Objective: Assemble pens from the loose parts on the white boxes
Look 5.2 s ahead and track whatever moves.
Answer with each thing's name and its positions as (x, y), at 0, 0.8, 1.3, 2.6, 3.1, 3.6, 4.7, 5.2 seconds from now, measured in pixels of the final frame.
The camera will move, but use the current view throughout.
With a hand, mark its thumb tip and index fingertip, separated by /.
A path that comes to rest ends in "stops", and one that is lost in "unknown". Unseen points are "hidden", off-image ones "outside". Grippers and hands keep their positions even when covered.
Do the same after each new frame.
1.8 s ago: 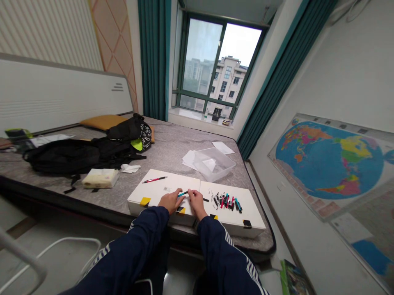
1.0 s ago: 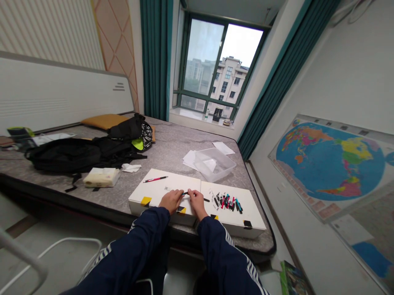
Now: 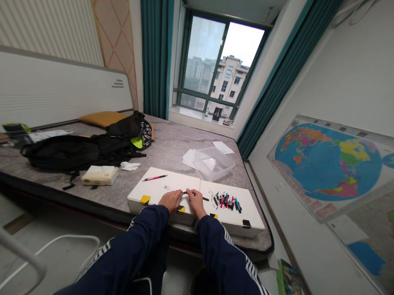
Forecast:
black pen grip section: (187, 193) (186, 193) (186, 192) (191, 188) (189, 191) (189, 190) (224, 193) (222, 192)
right hand: (188, 189)/(187, 196) (188, 189)/(187, 195) (189, 188)/(187, 195) (194, 186)/(191, 188) (192, 187)/(189, 190) (193, 187)/(190, 189) (226, 192)/(224, 192) (223, 193)/(220, 189)

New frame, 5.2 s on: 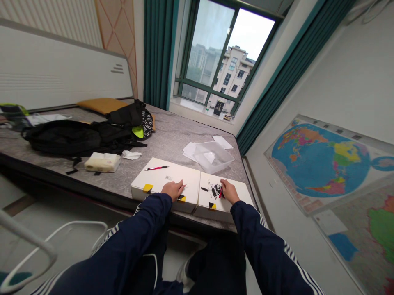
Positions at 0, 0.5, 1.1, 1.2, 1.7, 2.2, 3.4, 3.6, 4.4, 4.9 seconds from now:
teal pen: hidden hidden hidden hidden hidden hidden (180, 188) (183, 183) stops
left hand: (184, 186)/(182, 181) (184, 183)/(183, 183) (184, 184)/(184, 184) (184, 184)/(183, 185) (183, 183)/(181, 185) (184, 184)/(182, 186) (180, 183)/(180, 186) (178, 181)/(178, 185) (176, 173)/(175, 179) (180, 175)/(180, 174)
right hand: (223, 185)/(219, 180) (207, 186)/(203, 181) (204, 181)/(203, 182) (212, 186)/(212, 188) (203, 184)/(205, 190) (205, 174)/(202, 176) (179, 184)/(180, 188) (186, 181)/(186, 186) (188, 179)/(183, 183) (182, 183)/(181, 185)

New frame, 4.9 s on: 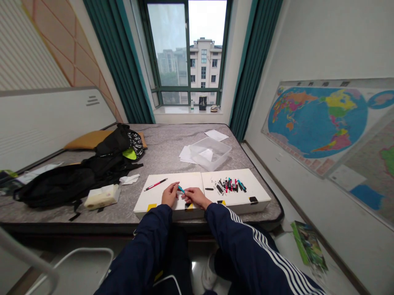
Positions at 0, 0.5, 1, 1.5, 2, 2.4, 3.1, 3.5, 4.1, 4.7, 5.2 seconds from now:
left hand: (178, 185)/(180, 183) (177, 184)/(177, 185) (182, 188)/(182, 187) (181, 189)/(181, 188) (177, 184)/(175, 187) (175, 184)/(172, 186) (175, 184)/(172, 186) (180, 188)/(182, 190) stops
right hand: (183, 192)/(183, 193) (185, 191)/(186, 190) (196, 191)/(195, 191) (223, 178)/(221, 176) (214, 170)/(212, 172) (184, 188)/(184, 187) (186, 188)/(186, 193) (188, 185)/(187, 191) (188, 187)/(188, 195) stops

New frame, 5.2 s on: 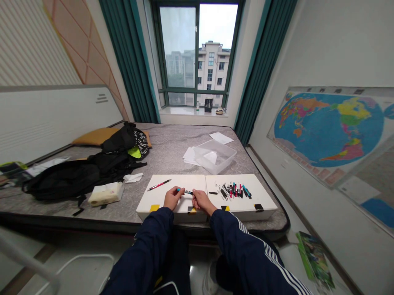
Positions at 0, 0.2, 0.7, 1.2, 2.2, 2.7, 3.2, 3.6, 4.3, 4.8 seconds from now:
teal pen: (187, 192) (187, 193) (186, 194) (185, 192) (184, 190) (177, 184) (181, 184) (184, 186) (205, 206) (252, 192)
left hand: (185, 189)/(183, 193) (184, 188)/(181, 197) (181, 187)/(180, 197) (181, 186)/(179, 197) (179, 185)/(179, 196) (173, 184)/(173, 191) (179, 186)/(178, 188) (182, 188)/(180, 189) (207, 207)/(206, 206) (205, 216)/(202, 214)
right hand: (193, 188)/(192, 197) (192, 189)/(192, 197) (190, 190)/(191, 198) (191, 190)/(191, 197) (194, 189)/(194, 193) (192, 191)/(193, 194) (223, 191)/(222, 192) (247, 193)/(250, 198) (210, 201)/(207, 206) (251, 193)/(251, 191)

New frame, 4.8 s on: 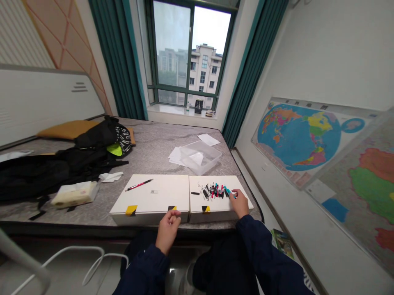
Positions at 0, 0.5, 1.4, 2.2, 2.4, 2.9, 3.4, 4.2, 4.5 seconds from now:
red and black pen: (140, 184) (140, 184) (140, 184) (140, 184) (140, 184) (139, 184) (143, 188) (171, 197) (172, 195)
left hand: (183, 216)/(181, 215) (182, 222)/(190, 221) (190, 222)/(199, 223) (150, 192)/(152, 189) (145, 192)/(149, 186) (146, 187)/(148, 180) (149, 187)/(150, 186) (176, 197)/(175, 195) (175, 196)/(176, 195)
right hand: (230, 193)/(230, 191) (227, 195)/(226, 196) (199, 227)/(198, 228) (215, 187)/(213, 185) (191, 194)/(188, 194) (175, 198)/(173, 199) (175, 196)/(175, 199) (180, 190)/(180, 200) (180, 190)/(180, 199)

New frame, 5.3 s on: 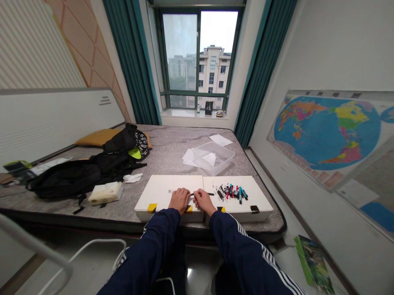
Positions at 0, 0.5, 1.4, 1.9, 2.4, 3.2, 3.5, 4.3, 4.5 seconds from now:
right hand: (194, 192)/(195, 196) (195, 192)/(196, 191) (208, 189)/(206, 188) (213, 189)/(213, 192) (212, 184)/(208, 182) (194, 188)/(196, 196) stops

